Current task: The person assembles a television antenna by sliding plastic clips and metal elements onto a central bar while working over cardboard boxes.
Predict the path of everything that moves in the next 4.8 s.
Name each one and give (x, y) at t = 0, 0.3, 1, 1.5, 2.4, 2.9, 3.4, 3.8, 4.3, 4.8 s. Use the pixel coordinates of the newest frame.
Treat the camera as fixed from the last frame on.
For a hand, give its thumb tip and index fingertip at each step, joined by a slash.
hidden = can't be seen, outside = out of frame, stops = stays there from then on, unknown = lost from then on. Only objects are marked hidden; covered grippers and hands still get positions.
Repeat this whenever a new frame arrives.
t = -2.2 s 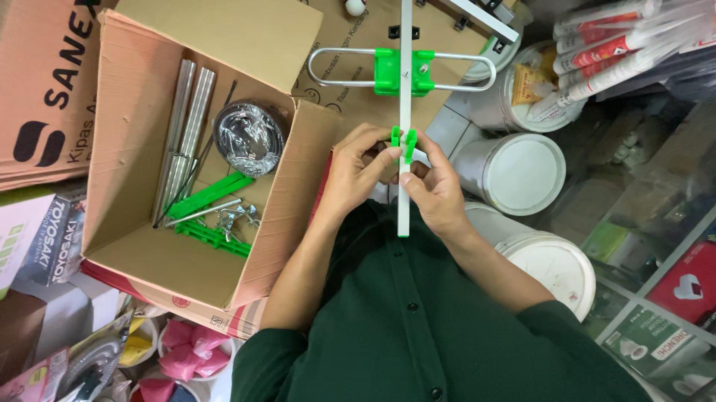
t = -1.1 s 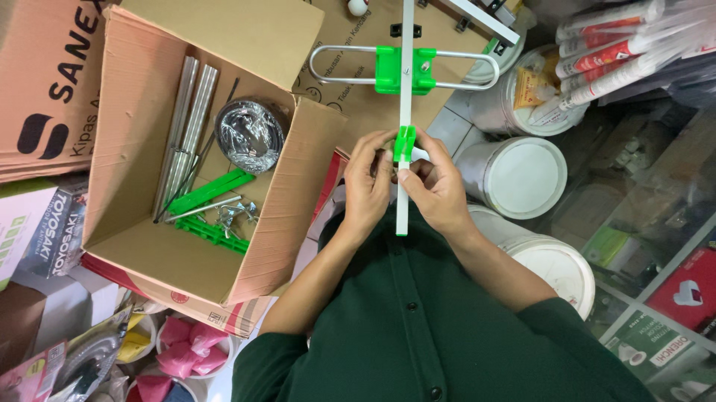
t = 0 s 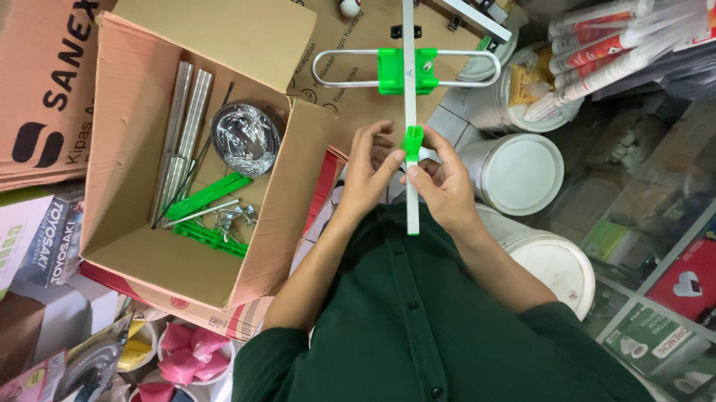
long antenna bar with green box and metal loop: (409, 73) (404, 77) (401, 80) (398, 75) (395, 62) (384, 41) (384, 52) (389, 69) (369, 93) (377, 92)
green V-shaped plastic connector: (413, 143) (404, 147) (400, 145) (395, 145) (388, 135) (371, 114) (376, 135) (382, 156) (367, 180) (365, 182)
left hand: (402, 154)/(392, 125) (395, 161)/(393, 140) (400, 159)/(394, 140) (393, 147)/(393, 134) (408, 190)/(375, 126) (379, 165)/(380, 109) (378, 180)/(391, 133) (388, 200)/(389, 150) (373, 220)/(376, 172) (363, 206)/(375, 196)
right hand: (409, 171)/(417, 128) (408, 167)/(409, 137) (414, 160)/(407, 140) (401, 167)/(401, 139) (399, 153)/(395, 132) (388, 138)/(392, 111) (403, 147)/(399, 124) (397, 152)/(396, 104) (382, 172)/(372, 134) (375, 178)/(373, 137)

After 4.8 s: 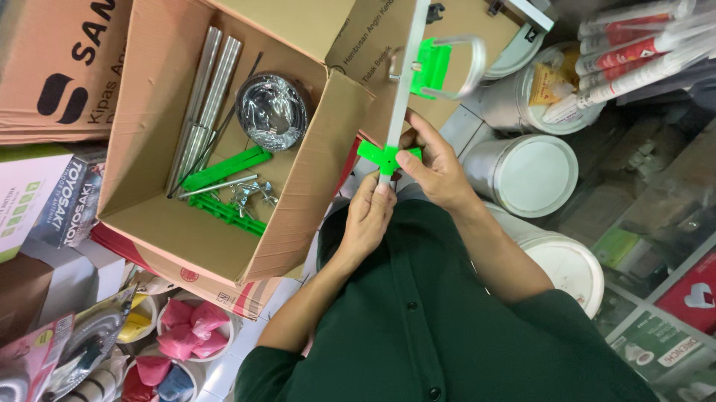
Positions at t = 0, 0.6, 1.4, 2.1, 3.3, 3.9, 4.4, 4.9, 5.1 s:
long antenna bar with green box and metal loop: (408, 65) (406, 65) (405, 57) (390, 33) (385, 131) (380, 183) (378, 211) (383, 237) (387, 232)
green V-shaped plastic connector: (388, 159) (387, 157) (387, 150) (380, 132) (367, 223) (370, 265) (363, 283) (372, 302) (377, 292)
short metal bar with black clips: (526, 10) (526, 10) (526, 10) outside (527, 152) (503, 230) (439, 314) (419, 346) (429, 363)
left hand: (384, 185)/(396, 176) (385, 181)/(396, 173) (385, 174)/(398, 169) (381, 157)/(390, 154) (365, 252)/(377, 246) (371, 294)/(380, 286) (360, 309)/(369, 298) (369, 324)/(380, 314) (376, 308)/(384, 301)
right hand: (400, 155)/(400, 113) (402, 171)/(407, 132) (398, 152)/(395, 147) (484, 0)/outside (509, 146)/(520, 137) (488, 181)/(495, 165) (449, 226)/(456, 217) (449, 263)/(454, 253) (458, 283)/(463, 271)

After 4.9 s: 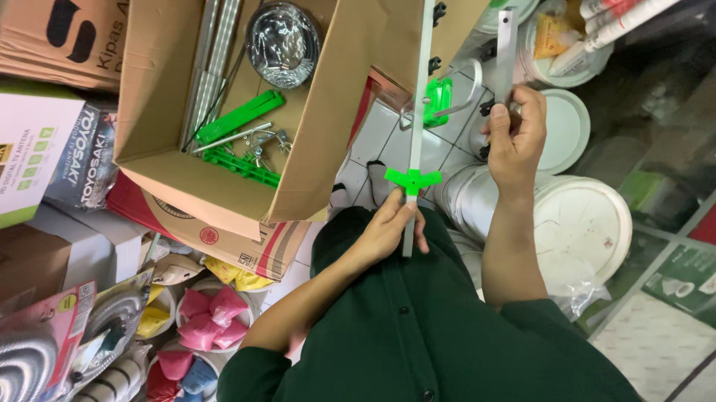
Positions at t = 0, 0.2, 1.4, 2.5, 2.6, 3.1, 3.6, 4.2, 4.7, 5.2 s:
long antenna bar with green box and metal loop: (420, 100) (420, 111) (439, 89) (439, 87) (439, 86) (437, 89) stops
green V-shaped plastic connector: (413, 181) (414, 185) (434, 167) (432, 164) (432, 163) (430, 164) stops
short metal bar with black clips: (502, 84) (515, 106) (501, 160) (528, 134) (535, 137) (511, 146) (524, 159) (528, 155) (532, 157) (534, 153)
left hand: (413, 203)/(423, 195) (415, 201)/(423, 195) (434, 183)/(438, 172) (423, 165)/(434, 169) (425, 166)/(434, 169) (426, 168)/(432, 170) (422, 168)/(430, 175) stops
right hand: (499, 105)/(504, 95) (512, 127)/(516, 115) (498, 171)/(494, 155) (513, 157)/(520, 142) (519, 150)/(519, 137) (504, 161)/(508, 145) (507, 171)/(502, 156) (511, 166)/(503, 154) stops

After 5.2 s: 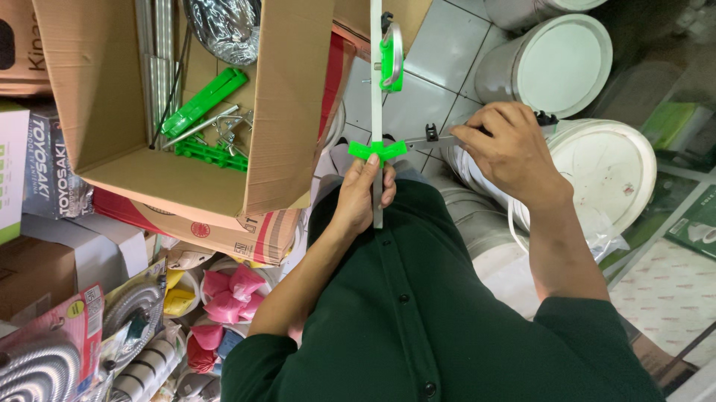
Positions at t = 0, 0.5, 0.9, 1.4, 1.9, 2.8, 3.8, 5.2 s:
short metal bar with black clips: (481, 136) (481, 138) (480, 136) (479, 138) (476, 131) (473, 132) (421, 154) (453, 144)
left hand: (372, 155)/(383, 163) (373, 156)/(385, 162) (373, 155)/(382, 164) (375, 154)/(385, 161) (368, 140)/(388, 152) (376, 139)/(394, 141) (389, 164)/(394, 134) (389, 163)/(388, 143)
right hand: (465, 144)/(455, 132) (456, 155)/(459, 137) (454, 150)/(454, 136) (446, 154)/(448, 139) (444, 148)/(444, 134) (443, 147)/(447, 130) (397, 161)/(395, 140) (425, 158)/(437, 146)

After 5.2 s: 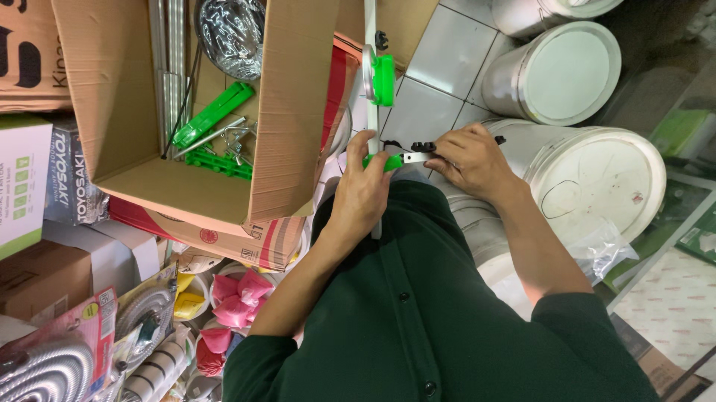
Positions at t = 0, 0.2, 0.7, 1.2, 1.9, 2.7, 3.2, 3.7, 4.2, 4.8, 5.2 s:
short metal bar with black clips: (452, 153) (462, 153) (470, 151) (473, 160) (470, 150) (464, 138) stops
left hand: (390, 173)/(388, 153) (390, 173)/(387, 154) (389, 175)/(388, 155) (392, 174)/(390, 154) (393, 171)/(388, 158) (390, 170)/(386, 158) (388, 169)/(386, 159) (391, 167)/(387, 157) (386, 182)/(349, 142) (383, 164)/(389, 172) (385, 167)/(391, 168)
right hand: (425, 168)/(437, 156) (428, 168)/(439, 157) (432, 167)/(443, 158) (432, 173)/(444, 162) (428, 168)/(440, 158) (419, 165)/(426, 149) (416, 165)/(423, 151) (430, 179)/(440, 173) (428, 142)/(409, 141) stops

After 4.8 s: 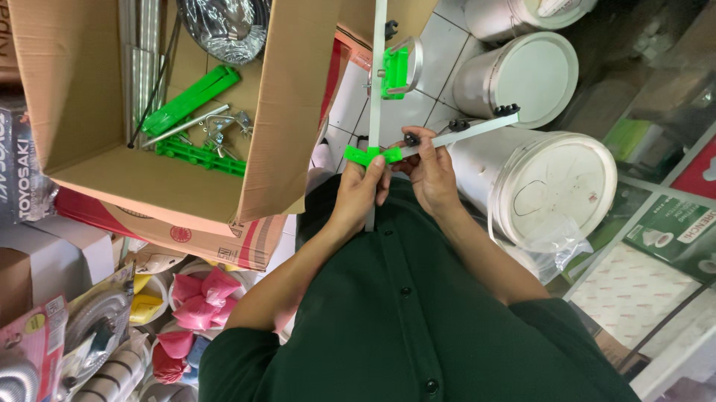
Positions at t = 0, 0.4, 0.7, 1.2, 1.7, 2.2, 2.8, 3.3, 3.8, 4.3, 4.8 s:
long antenna bar with green box and metal loop: (377, 73) (379, 76) (377, 77) (377, 75) (375, 79) (379, 80) (379, 77) (381, 78) (374, 88) (367, 84) (361, 82)
green V-shaped plastic connector: (373, 156) (374, 158) (373, 158) (373, 156) (373, 155) (375, 155) (376, 154) (376, 157) (370, 165) (362, 162) (359, 163)
short metal bar with black clips: (459, 135) (458, 137) (456, 136) (457, 131) (456, 129) (460, 131) (459, 133) (460, 133) (443, 144) (442, 137) (440, 138)
left hand: (380, 156)/(385, 165) (383, 159)/(387, 161) (383, 159)/(388, 160) (381, 156)/(386, 160) (378, 157)/(381, 163) (383, 155)/(388, 171) (382, 156)/(388, 168) (383, 157)/(384, 178) (374, 165)/(379, 186) (365, 161)/(373, 176) (362, 162)/(370, 178)
right hand: (429, 140)/(409, 131) (428, 140)/(404, 131) (425, 141)/(401, 130) (424, 143)/(408, 133) (406, 154)/(409, 132) (404, 153)/(415, 133) (405, 158)/(395, 169) (399, 179)/(402, 187) outside outside outside

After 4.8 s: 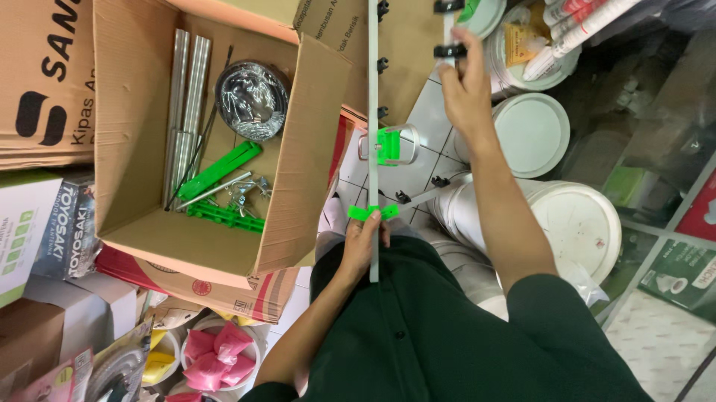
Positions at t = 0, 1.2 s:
short metal bar with black clips: (443, 190) (456, 182)
short metal bar with black clips: (450, 33) (433, 168)
right hand: (446, 70)/(459, 34) (426, 221)/(430, 210)

